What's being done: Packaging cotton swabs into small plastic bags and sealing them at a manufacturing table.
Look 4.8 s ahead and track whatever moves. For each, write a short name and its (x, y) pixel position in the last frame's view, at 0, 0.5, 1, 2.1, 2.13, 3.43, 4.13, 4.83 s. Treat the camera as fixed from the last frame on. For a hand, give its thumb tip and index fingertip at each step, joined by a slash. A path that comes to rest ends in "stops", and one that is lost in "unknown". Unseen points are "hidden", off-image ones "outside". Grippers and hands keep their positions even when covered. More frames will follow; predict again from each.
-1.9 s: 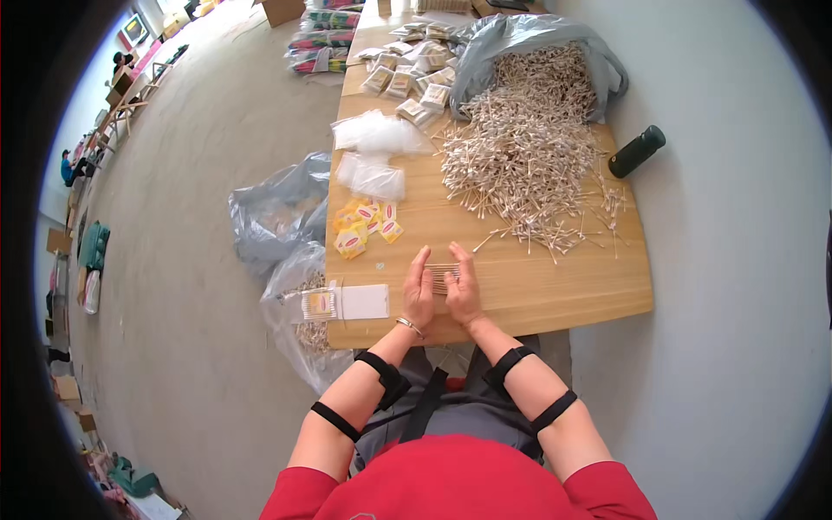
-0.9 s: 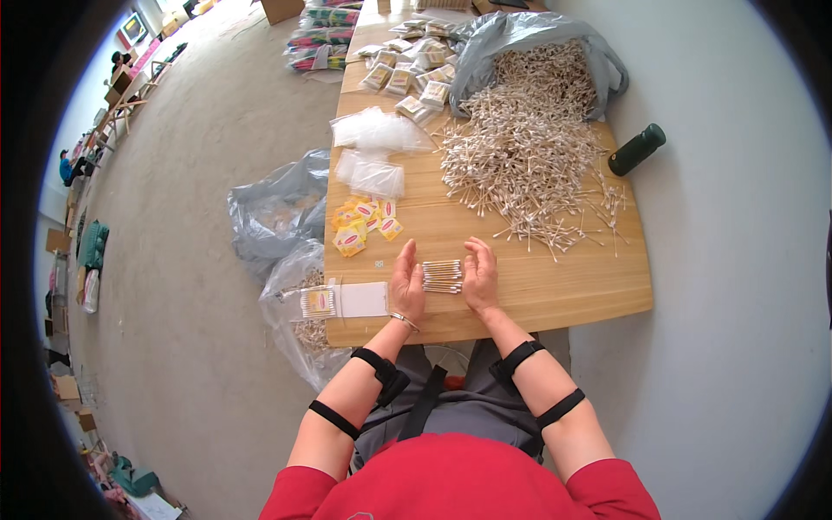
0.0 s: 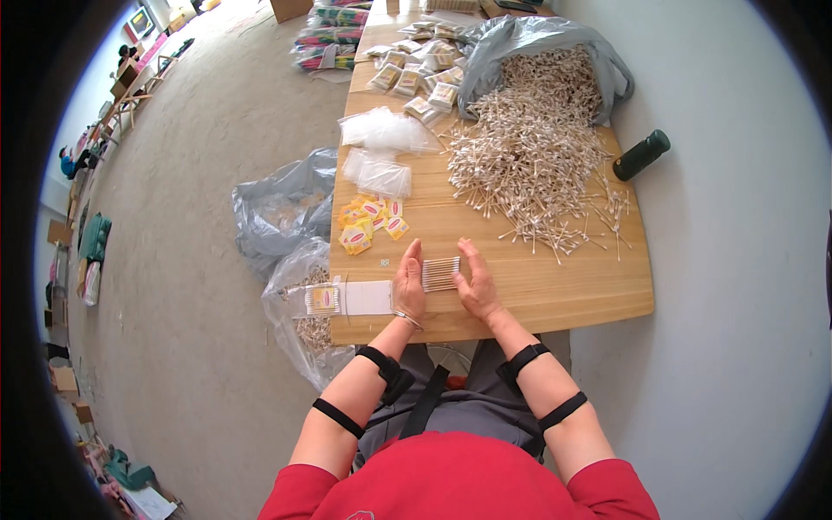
left hand: (408, 257)/(415, 242) (410, 261)/(416, 244) (406, 262)/(410, 245) (406, 260)/(407, 244) (406, 260)/(407, 244) (421, 293)/(418, 271) (444, 324)/(431, 286) (443, 316)/(431, 280)
right hand: (450, 279)/(455, 245) (448, 269)/(449, 246) (489, 236)/(488, 233) (440, 271)/(436, 262) (442, 270)/(437, 260) (422, 312)/(446, 258) unknown

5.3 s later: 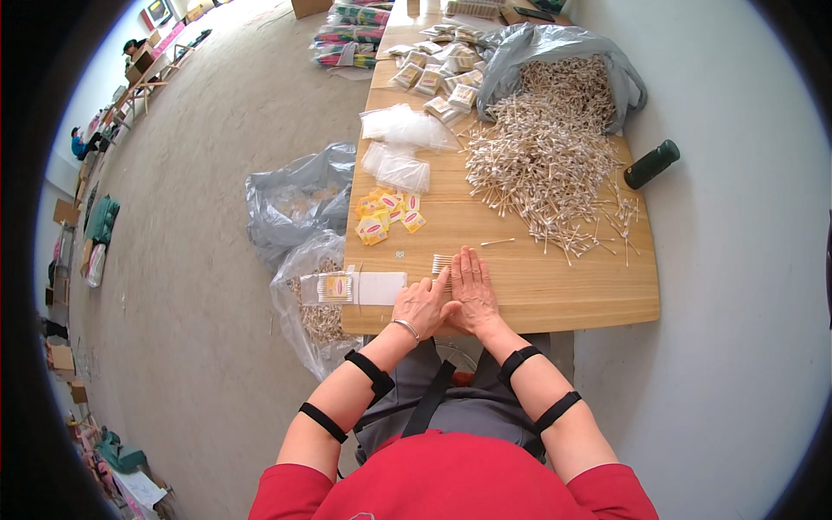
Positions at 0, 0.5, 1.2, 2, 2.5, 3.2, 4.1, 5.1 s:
row of cotton swabs: (446, 270) (445, 270) (446, 270) (445, 276) (442, 280) (400, 279) (385, 281) (367, 288)
left hand: (457, 305)/(444, 270) (458, 299)/(442, 264) (455, 295)/(444, 264) (439, 264)/(438, 247) (426, 257)/(424, 243) (384, 257)/(392, 244) (364, 265)/(375, 250) (331, 273)/(341, 272)
right hand: (446, 300)/(459, 254) (444, 299)/(459, 254) (440, 300)/(458, 256) (430, 307)/(459, 255) (427, 307)/(457, 257) (393, 298)/(414, 261) unknown

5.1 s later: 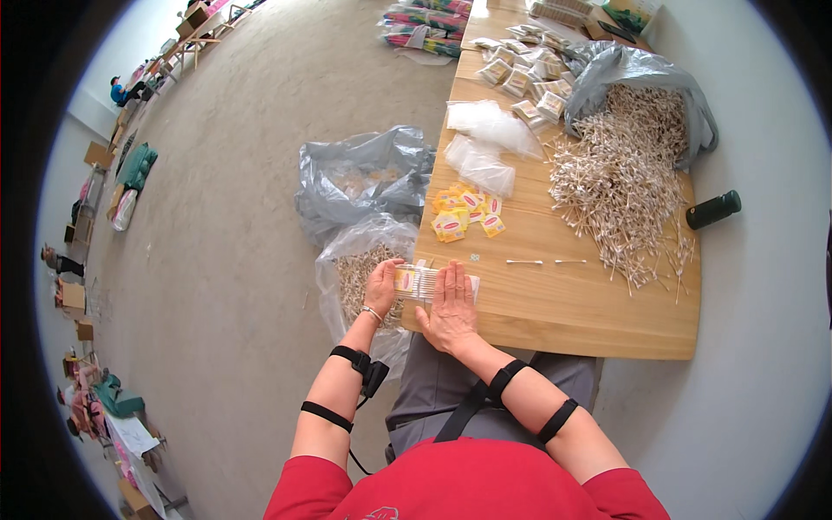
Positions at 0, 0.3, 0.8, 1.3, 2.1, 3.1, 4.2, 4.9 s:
row of cotton swabs: (430, 283) (426, 283) (428, 280) (406, 280) hidden hidden hidden hidden
single cotton swab: (524, 261) (524, 261) (524, 261) (524, 261) (524, 261) (539, 298) hidden hidden
left hand: (392, 262)/(401, 261) (390, 261)/(404, 263) (379, 259)/(397, 258) (366, 262)/(395, 251) (379, 262)/(376, 251) (524, 293)/(527, 289) (514, 295)/(526, 275) (524, 292)/(526, 280)
right hand: (419, 311)/(447, 268) (409, 310)/(438, 268) (418, 292)/(444, 256) (412, 273)/(431, 244) (480, 263)/(478, 239) (585, 260)/(600, 247) (628, 247)/(639, 240) (546, 287)/(550, 265)

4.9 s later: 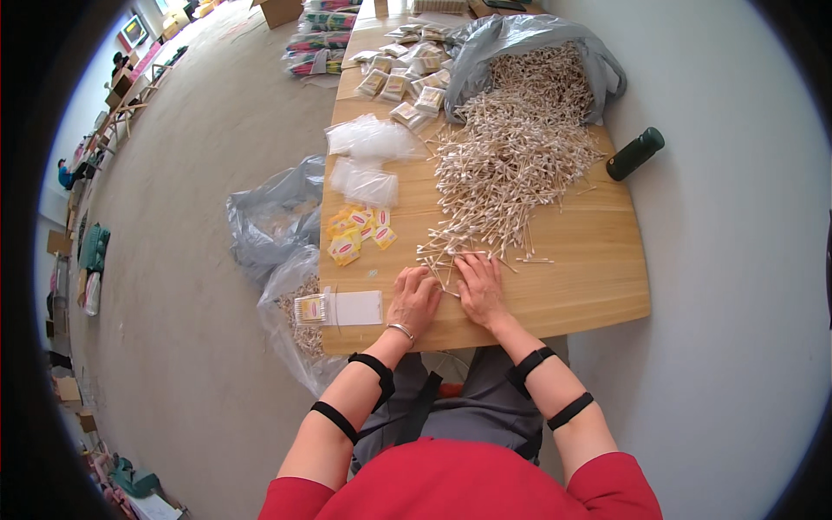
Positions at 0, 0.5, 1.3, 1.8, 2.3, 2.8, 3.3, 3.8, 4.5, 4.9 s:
left hand: (436, 293)/(434, 281) (436, 293)/(432, 283) (430, 288)/(427, 266) (441, 294)/(441, 289) (439, 299)/(441, 286) (439, 293)/(422, 260) (433, 292)/(415, 259) (428, 288)/(406, 255) (417, 284)/(396, 253) (413, 286)/(407, 255)
right hand: (458, 282)/(456, 260) (480, 257)/(478, 242) (453, 282)/(451, 276) (480, 267)/(478, 263) (446, 266)/(443, 265) (454, 272)/(451, 259) (443, 266)/(441, 248) (443, 257)/(446, 253) (459, 269)/(457, 254) (445, 275)/(448, 253)

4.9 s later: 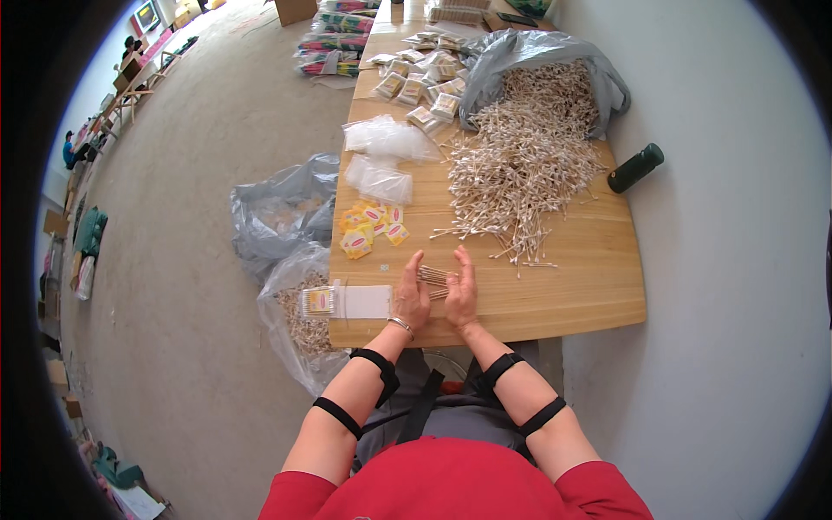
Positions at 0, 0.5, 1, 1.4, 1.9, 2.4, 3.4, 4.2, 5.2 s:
left hand: (420, 283)/(417, 252) (432, 297)/(424, 256) (423, 293)/(412, 258) (436, 243)/(438, 225) (427, 256)/(425, 254) (412, 269)/(417, 260) (419, 293)/(417, 272) (421, 293)/(416, 273) (395, 279)/(394, 259)
right hand: (453, 274)/(457, 252) (471, 288)/(469, 264) (444, 286)/(439, 265) (461, 281)/(459, 265) (458, 281)/(457, 265) (449, 281)/(448, 259) (443, 289)/(438, 274) (481, 357)/(465, 345) (433, 333)/(438, 299)

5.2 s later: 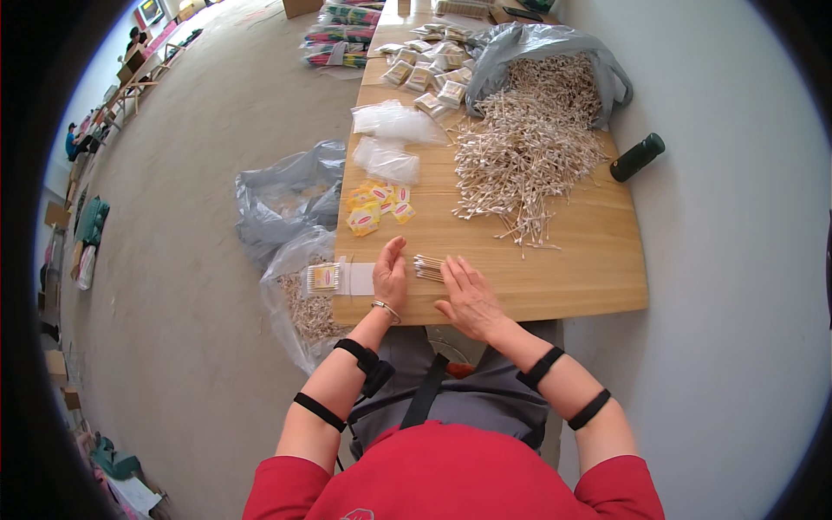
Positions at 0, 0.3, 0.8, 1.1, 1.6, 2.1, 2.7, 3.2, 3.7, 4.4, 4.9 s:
left hand: (402, 259)/(401, 239) (399, 258)/(398, 238) (400, 254)/(402, 238) (405, 256)/(409, 243) (399, 258)/(402, 244) (400, 258)/(403, 244) (418, 259)/(418, 257) (405, 274)/(398, 262) (409, 268)/(402, 254) (401, 267)/(398, 264) (411, 255)/(409, 252)

